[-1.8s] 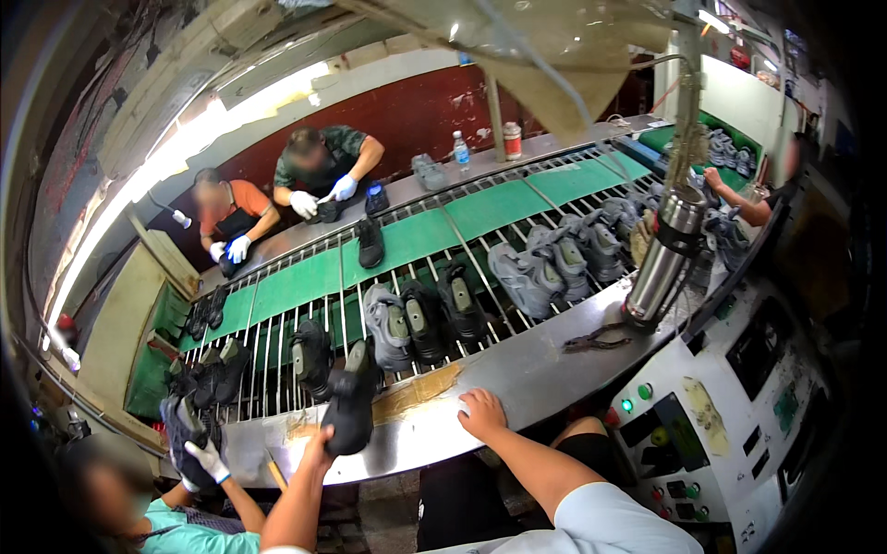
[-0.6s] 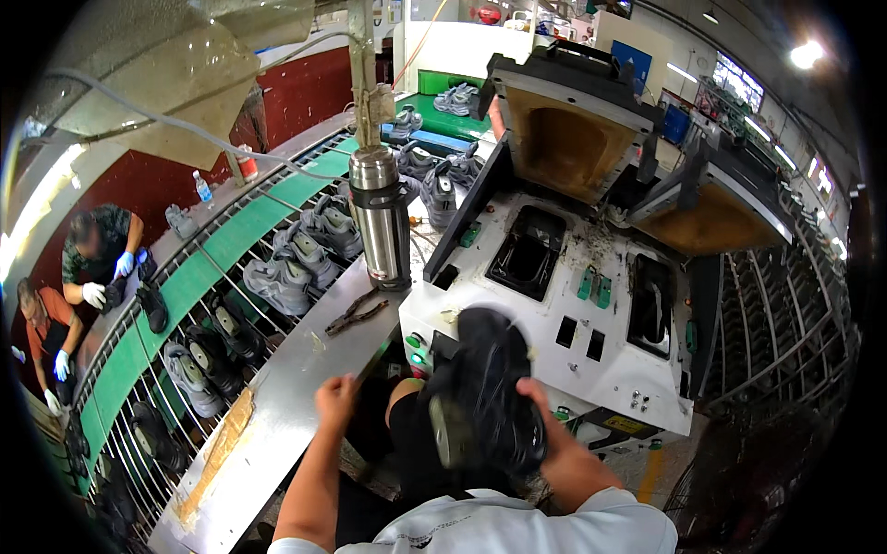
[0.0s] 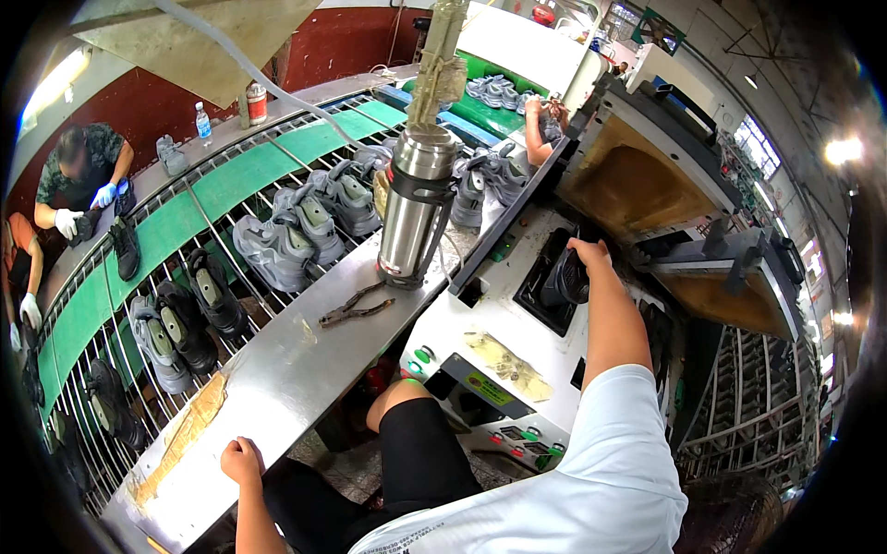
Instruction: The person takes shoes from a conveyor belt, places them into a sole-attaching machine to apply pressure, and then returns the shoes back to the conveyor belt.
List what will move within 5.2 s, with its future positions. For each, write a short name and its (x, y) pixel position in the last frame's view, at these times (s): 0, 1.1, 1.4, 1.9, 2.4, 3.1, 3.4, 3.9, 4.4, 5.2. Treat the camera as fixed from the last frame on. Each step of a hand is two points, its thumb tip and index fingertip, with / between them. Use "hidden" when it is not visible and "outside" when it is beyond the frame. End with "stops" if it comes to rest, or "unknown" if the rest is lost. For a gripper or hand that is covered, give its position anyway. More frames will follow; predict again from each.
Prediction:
black sneaker on a last: hidden (60, 372) (60, 372) (60, 372) (60, 372) (60, 372) (59, 357) (63, 359) (77, 371) (235, 458)
left hand: (238, 437)/(245, 451) (238, 440)/(244, 453) (237, 436)/(243, 444) (419, 351)/(426, 345) (245, 475)/(246, 469) (94, 405)/(82, 399) (82, 388)/(71, 374) (84, 388)/(68, 364) (67, 376)/(69, 379) (243, 481)/(264, 461)
right hand: (572, 247)/(598, 244) (556, 247)/(588, 240) (550, 283)/(568, 267) (496, 461)/(497, 459) (324, 447)/(321, 446) (196, 428)/(208, 424) (195, 430)/(207, 426) (190, 434)/(201, 431) (192, 430)/(205, 427) (255, 499)/(229, 479)

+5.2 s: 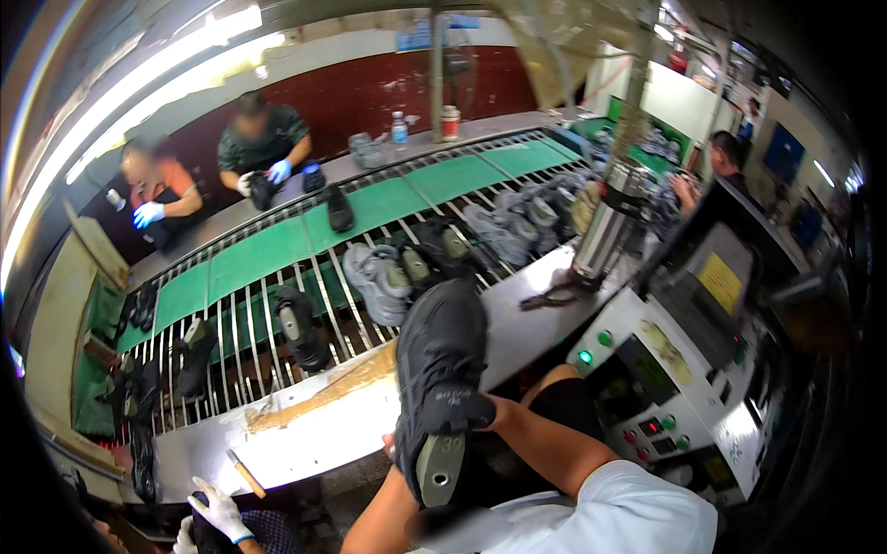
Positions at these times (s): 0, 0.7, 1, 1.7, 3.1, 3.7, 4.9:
black sneaker on a last: (441, 388) (772, 399) (784, 359) (769, 370) (769, 370) hidden hidden
left hand: (422, 420)/(443, 409) (479, 436)/(480, 443) (497, 433)/(498, 440) (628, 451)/(623, 450) (667, 461)/(663, 462) (501, 341)/(499, 331) (376, 294)/(377, 280)
right hand: (453, 424)/(424, 408) (773, 410)/(784, 399) (784, 357)/(804, 352) (756, 441)/(761, 439) (727, 502)/(719, 503) (582, 436)/(584, 435) (682, 306)/(694, 290)

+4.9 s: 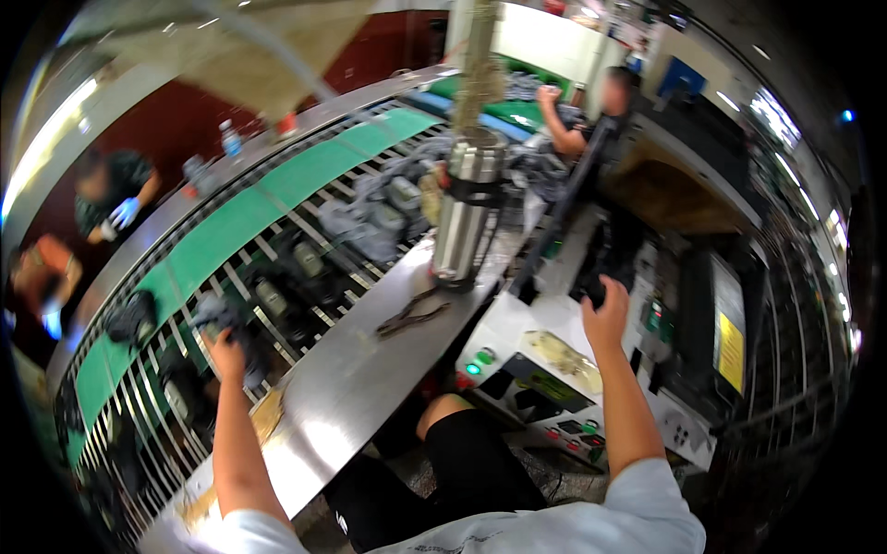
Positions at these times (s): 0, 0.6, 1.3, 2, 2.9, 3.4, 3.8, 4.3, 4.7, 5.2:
black sneaker on a last: (610, 260) (625, 250) (362, 408) (195, 462) (172, 412) (176, 403) stops
black sneaker on a last: (130, 319) (130, 319) (130, 319) (130, 319) (130, 319) (130, 319) (142, 305) (142, 307) (132, 330) (144, 462)
gray sneaker on a last: (229, 337) (246, 322) stops
left hand: (233, 345)/(230, 330) (315, 428)/(299, 416) (332, 482)/(317, 441) (219, 481)/(199, 489) (193, 435)/(177, 441) (145, 413)/(141, 417) (152, 336)/(144, 342) (150, 334)/(151, 342) (100, 324)/(105, 333) unknown
right hand: (589, 301)/(603, 280) (607, 261)/(647, 253) (392, 460)/(370, 428) (321, 404)/(318, 390) (271, 402)/(276, 399) (272, 406)/(277, 403) (266, 409)/(273, 406) (264, 413)/(271, 410) (261, 413)/(269, 410) (247, 408)/(251, 405)

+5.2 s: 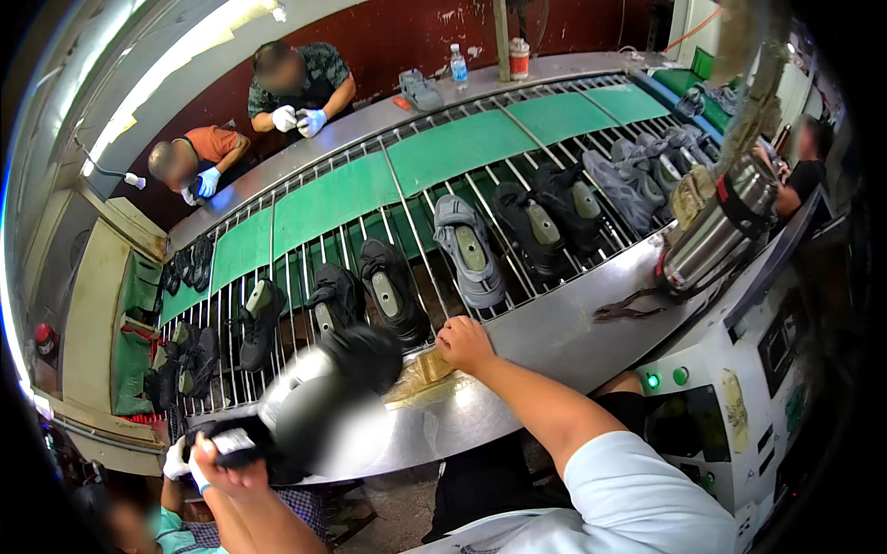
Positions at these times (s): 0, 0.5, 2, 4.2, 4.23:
black sneaker on a last: (326, 395) (516, 539) (787, 329) (802, 324) (802, 324)
left hand: (190, 436)/(212, 464) outside (429, 418)/(428, 414) (786, 356)/(791, 323) (786, 356)/(791, 324)
right hand: (438, 341)/(443, 338) (530, 510)/(486, 528) (794, 312)/(812, 326) (778, 358)/(785, 342) (778, 358)/(786, 342)

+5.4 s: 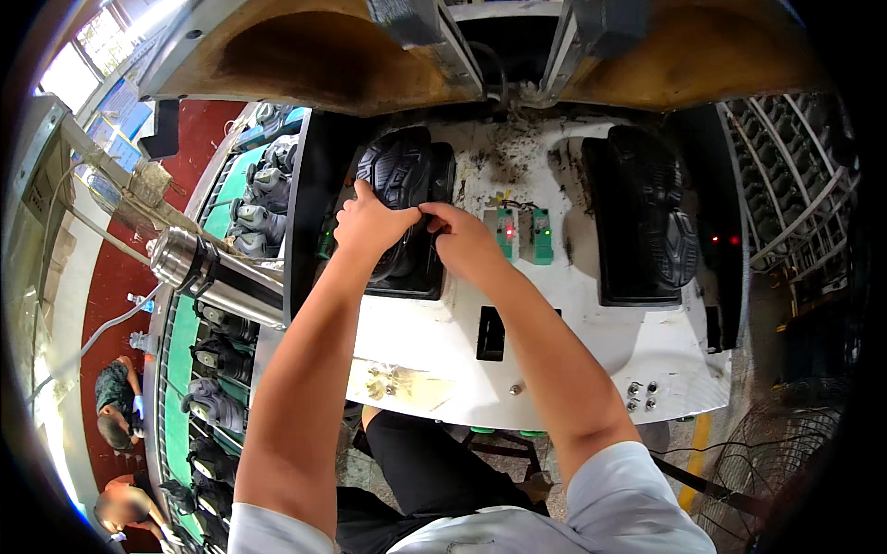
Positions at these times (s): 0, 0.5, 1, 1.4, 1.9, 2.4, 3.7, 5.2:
black sneaker on a last: (654, 205) (652, 194) (649, 186) (706, 195) (596, 293) (273, 553) (225, 496) (218, 495)
black sneaker on a last: (395, 187) (401, 196) (390, 231) (390, 231) hidden hidden hidden hidden
black sneaker on a last: hidden hidden hidden (180, 481) (180, 481) (180, 481) (180, 481) (145, 433)
left hand: (412, 215)/(364, 188) (412, 207)/(371, 180) (326, 405)/(326, 396) (355, 413)/(370, 403) (374, 518)/(359, 481) outside (236, 504)/(228, 512) (237, 502)/(227, 511)
right hand: (445, 236)/(427, 209) (659, 195)/(680, 160) (646, 200)/(679, 166) (668, 240)/(718, 229) (612, 363)/(595, 323) outside (183, 482)/(181, 474) (175, 456)/(172, 446)

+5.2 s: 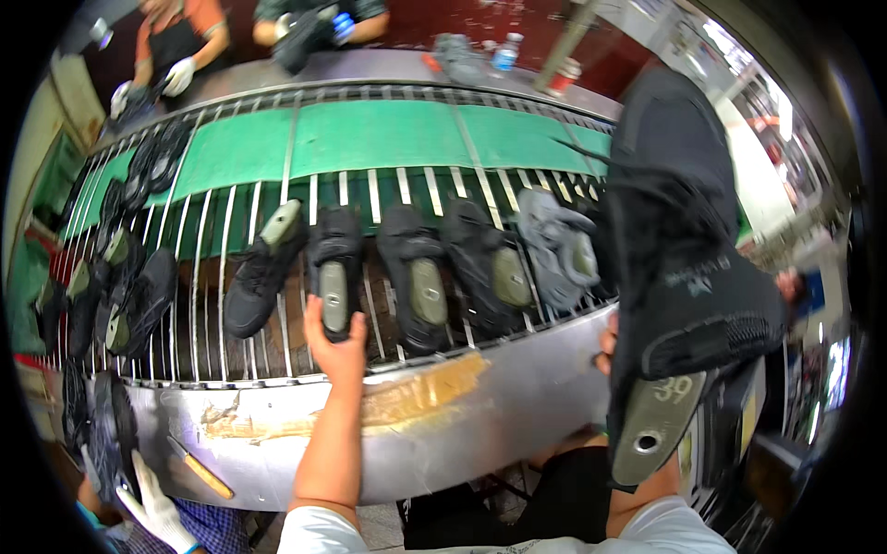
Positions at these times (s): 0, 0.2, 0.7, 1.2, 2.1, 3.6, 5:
black sneaker on a last: (335, 266) (375, 275) stops
black sneaker on a last: hidden hidden hidden hidden hidden (723, 403) (329, 418)
black sneaker on a last: (679, 270) (759, 426) (728, 536) (727, 500) (730, 502) hidden hidden
left hand: (358, 317)/(318, 299) (362, 308)/(321, 294) (495, 374)/(490, 372) (481, 369)/(476, 368) (576, 429)/(577, 427) (457, 428)/(454, 427) (351, 460)/(306, 440)
right hand: (694, 372)/(667, 334) (727, 503)/(732, 463) outside/(720, 548) (731, 500)/(737, 501) (688, 546)/(690, 549) (732, 384)/(736, 387) (536, 499)/(531, 476)

